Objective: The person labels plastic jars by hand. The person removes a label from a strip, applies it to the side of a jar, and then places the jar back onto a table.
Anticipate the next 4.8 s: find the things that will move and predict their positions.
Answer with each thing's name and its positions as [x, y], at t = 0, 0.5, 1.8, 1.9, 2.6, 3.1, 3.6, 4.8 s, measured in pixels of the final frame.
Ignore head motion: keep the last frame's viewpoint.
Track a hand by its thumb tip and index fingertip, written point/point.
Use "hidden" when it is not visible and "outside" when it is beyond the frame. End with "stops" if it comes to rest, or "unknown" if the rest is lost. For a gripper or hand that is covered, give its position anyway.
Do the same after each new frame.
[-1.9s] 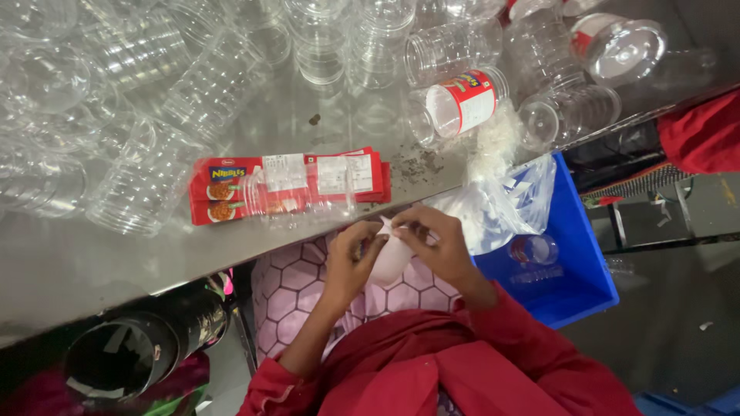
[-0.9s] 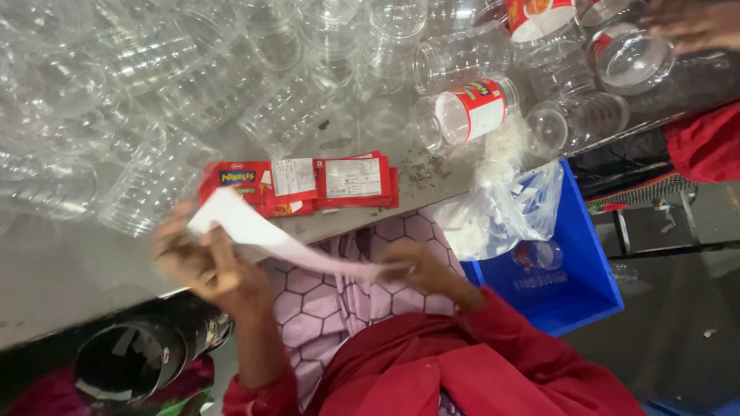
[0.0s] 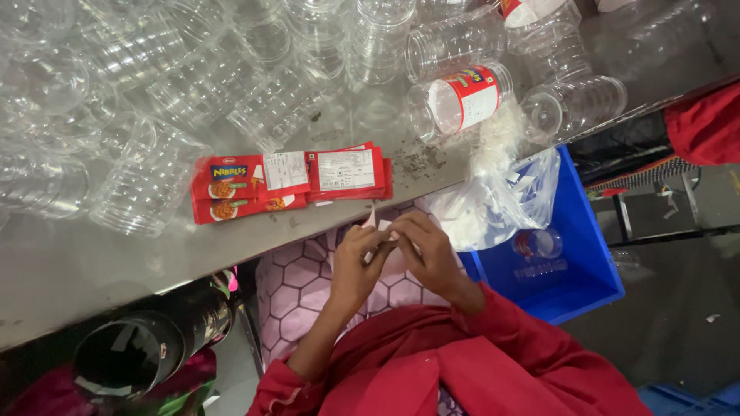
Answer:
clear plastic jar: [275, 106] [275, 106] [388, 281] [390, 283] [394, 210] [379, 229] [428, 172] [448, 76]
red Nibbles label: [379, 229] [384, 242] [393, 299] [400, 293] [388, 222] [385, 228] [417, 164] [448, 66]
left hand: [392, 244]/[393, 234] [375, 251]/[378, 240] [371, 263]/[376, 230] [377, 288]/[378, 239] [371, 256]/[367, 233] [383, 265]/[385, 257] [352, 212]/[330, 187] [398, 251]/[398, 239]
right hand: [400, 236]/[395, 230] [514, 202]/[509, 191] [404, 280]/[411, 270] [408, 273]/[417, 264] [410, 241]/[425, 215] [407, 251]/[415, 239] [421, 203]/[470, 166] [403, 242]/[400, 237]

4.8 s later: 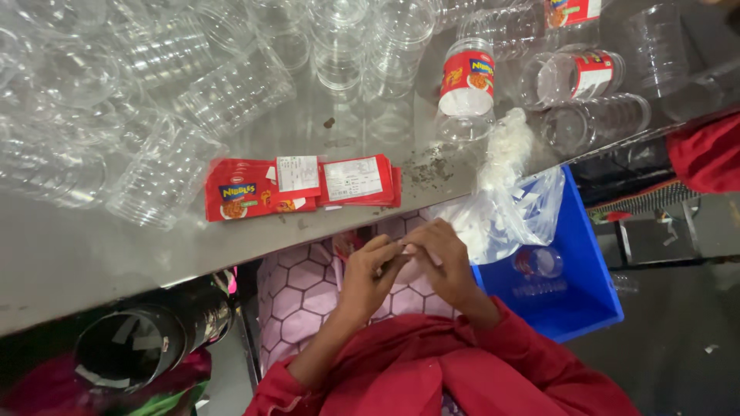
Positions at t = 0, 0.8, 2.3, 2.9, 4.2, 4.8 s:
clear plastic jar: [162, 173] [162, 173] [162, 173] [162, 173] [306, 202] [407, 288]
red Nibbles label: [368, 248] [402, 258] [388, 262] [397, 256] [432, 236] [404, 301]
left hand: [408, 257]/[409, 246] [402, 262]/[383, 264] [411, 259]/[409, 248] [403, 251]/[404, 246] [330, 231]/[295, 213] [376, 269]/[379, 229]
right hand: [413, 249]/[411, 244] [462, 201]/[457, 201] [428, 234]/[423, 232] [490, 204]/[479, 214] [454, 233]/[451, 228] [416, 282]/[421, 266]

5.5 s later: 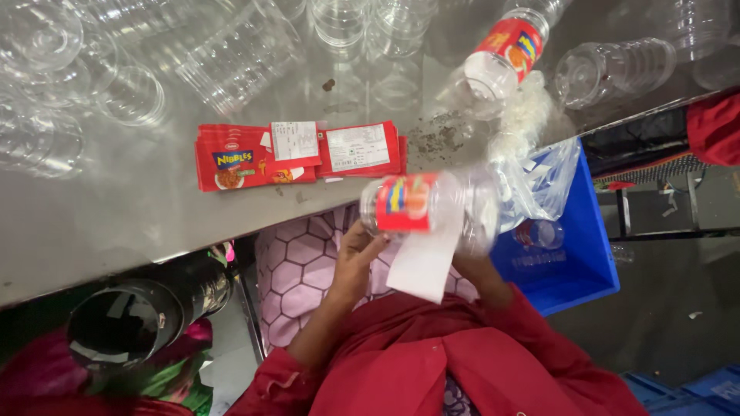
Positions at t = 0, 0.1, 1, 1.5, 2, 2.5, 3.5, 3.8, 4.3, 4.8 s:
clear plastic jar: [428, 208] [416, 197] [388, 207] [378, 255] hidden hidden hidden hidden hidden hidden
red Nibbles label: [410, 214] [406, 206] [385, 204] [379, 261] hidden hidden hidden hidden hidden hidden
red Nibbles label: hidden hidden hidden [440, 318] [434, 261] [378, 235] [378, 230] [385, 237] [397, 244] [383, 229]
left hand: [386, 240]/[388, 220] [386, 239]/[387, 219] [401, 251]/[396, 230] [383, 297]/[384, 284] [385, 266]/[390, 217] [414, 253]/[401, 250] [404, 251]/[406, 245] [409, 257]/[409, 248] [409, 253]/[408, 243] [365, 221]/[363, 224]
right hand: [421, 247]/[433, 212] [423, 228]/[441, 193] [418, 227]/[428, 184] [441, 286]/[433, 274] [440, 244]/[432, 247] [437, 240]/[431, 229] [410, 242]/[405, 233] [417, 238]/[414, 232] [416, 240]/[415, 234] [408, 243]/[395, 235]

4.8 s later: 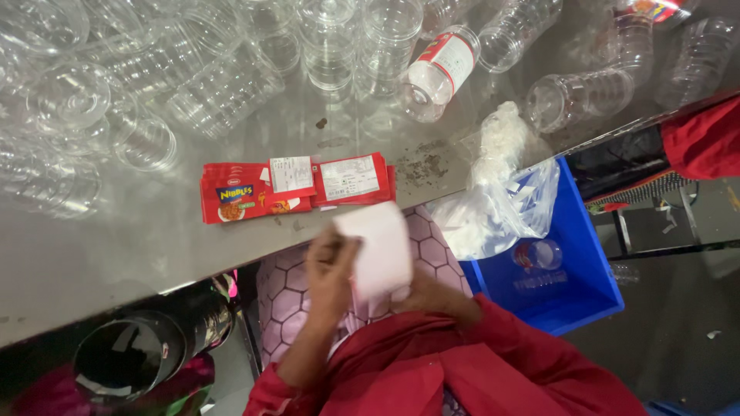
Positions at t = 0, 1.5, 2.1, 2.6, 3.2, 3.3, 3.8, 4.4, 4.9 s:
clear plastic jar: [225, 91] [225, 91] [225, 91] [376, 250] [405, 287] [403, 286] [410, 223] [384, 228] [380, 231]
red Nibbles label: [376, 248] [408, 242] [388, 261] [471, 216] [404, 280] [403, 280] [397, 231] [379, 224] [379, 226]
left hand: [358, 242]/[356, 245] [397, 244]/[396, 241] [274, 163]/[226, 140] [358, 267]/[353, 235] [390, 299]/[384, 242] [388, 299]/[383, 239] [385, 258]/[382, 243] [364, 264]/[374, 260] [384, 266]/[376, 258]
right hand: [401, 262]/[388, 255] [538, 194]/[534, 185] [413, 253]/[405, 250] [477, 213]/[472, 202] [420, 269]/[427, 260] [418, 268]/[426, 259] [432, 262]/[445, 220] [421, 260]/[427, 254] [423, 240]/[424, 191]

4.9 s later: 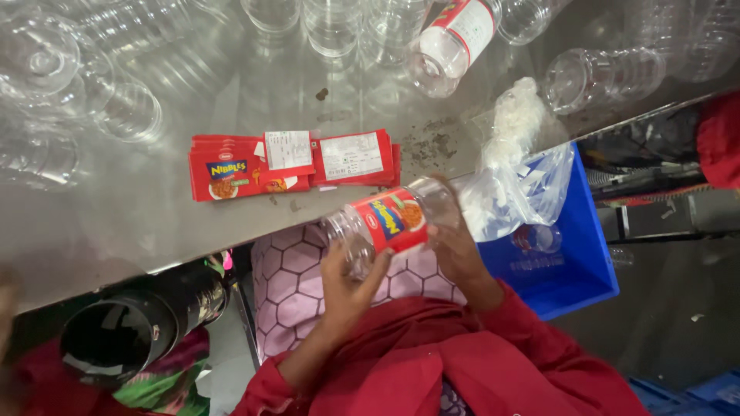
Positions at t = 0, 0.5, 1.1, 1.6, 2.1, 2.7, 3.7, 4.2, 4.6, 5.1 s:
clear plastic jar: [391, 224] [494, 23] [484, 14] [484, 14] [484, 14] [484, 14] [484, 14] [484, 14] hidden hidden
red Nibbles label: [459, 32] [487, 17] outside outside outside hidden hidden hidden hidden hidden
red Nibbles label: [392, 221] [488, 15] [477, 6] [477, 6] [477, 6] [477, 6] [477, 6] [477, 6] hidden hidden
red Nibbles label: hidden hidden [294, 165] [303, 158] [410, 152] [390, 237] [306, 209] [395, 241] [375, 235] [374, 251]
left hand: [386, 255]/[377, 246] [349, 199]/[357, 164] [352, 191]/[361, 173] [349, 184]/[356, 166] [370, 202]/[354, 168] [412, 241]/[406, 236] [217, 221]/[184, 214] [404, 239]/[401, 229] [405, 240]/[404, 233] [342, 209]/[365, 224]
right hand: [428, 228]/[429, 177] [459, 117]/[465, 88] [380, 191]/[383, 155] [380, 190]/[374, 167] [485, 131]/[486, 124] [417, 222]/[416, 214] [422, 225]/[416, 218] [426, 219]/[425, 221] [412, 229]/[408, 225] [514, 194]/[515, 178]

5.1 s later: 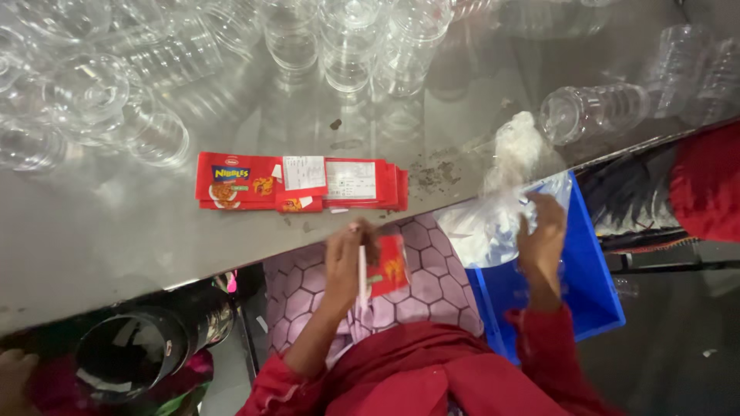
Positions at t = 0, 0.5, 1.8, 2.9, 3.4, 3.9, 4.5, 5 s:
clear plastic jar: [150, 129] [150, 129] [417, 288] [404, 231] [571, 64] [472, 93] stops
red Nibbles label: [382, 266] [440, 261] [421, 291] [404, 230] [569, 63] [465, 90] stops
red Nibbles label: hidden hidden hidden hidden [318, 177] [360, 187] [386, 207] [385, 241]
left hand: [353, 224]/[374, 238] [210, 135]/[132, 98] [405, 309]/[396, 241] [410, 277]/[403, 259] [367, 203]/[366, 178] [413, 239]/[417, 221] [426, 248]/[425, 235] [415, 258]/[410, 252]
right hand: [518, 214]/[518, 199] [462, 248]/[446, 240] [430, 273]/[438, 264] [432, 251]/[458, 203] [475, 169]/[514, 134] [412, 208]/[412, 202] [430, 238]/[434, 232] [416, 240]/[412, 240]

